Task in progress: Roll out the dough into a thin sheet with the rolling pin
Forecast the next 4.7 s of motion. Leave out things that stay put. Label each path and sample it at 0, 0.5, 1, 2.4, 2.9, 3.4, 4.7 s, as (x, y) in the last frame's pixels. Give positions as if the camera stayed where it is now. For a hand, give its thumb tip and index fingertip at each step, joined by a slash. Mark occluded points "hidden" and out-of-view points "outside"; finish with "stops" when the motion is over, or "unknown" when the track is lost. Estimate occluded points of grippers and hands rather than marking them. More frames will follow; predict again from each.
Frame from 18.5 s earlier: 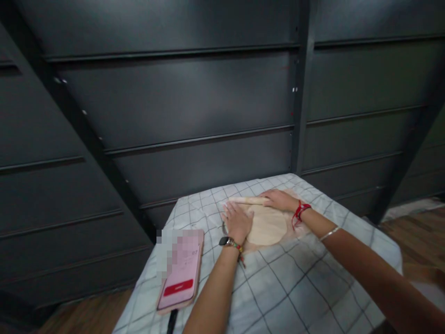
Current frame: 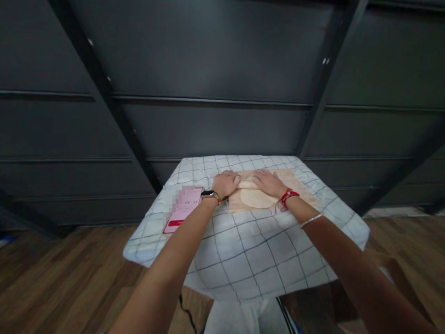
left hand: (239, 178)/(238, 178) (251, 174)/(248, 171) (247, 172)/(250, 170) (247, 171)/(245, 166) (248, 173)/(245, 167) (247, 175)/(246, 170) (246, 176)/(244, 174)
right hand: (253, 180)/(252, 176) (264, 175)/(261, 172) (262, 174)/(257, 174) (259, 176)/(255, 173) (258, 180)/(253, 177) stops

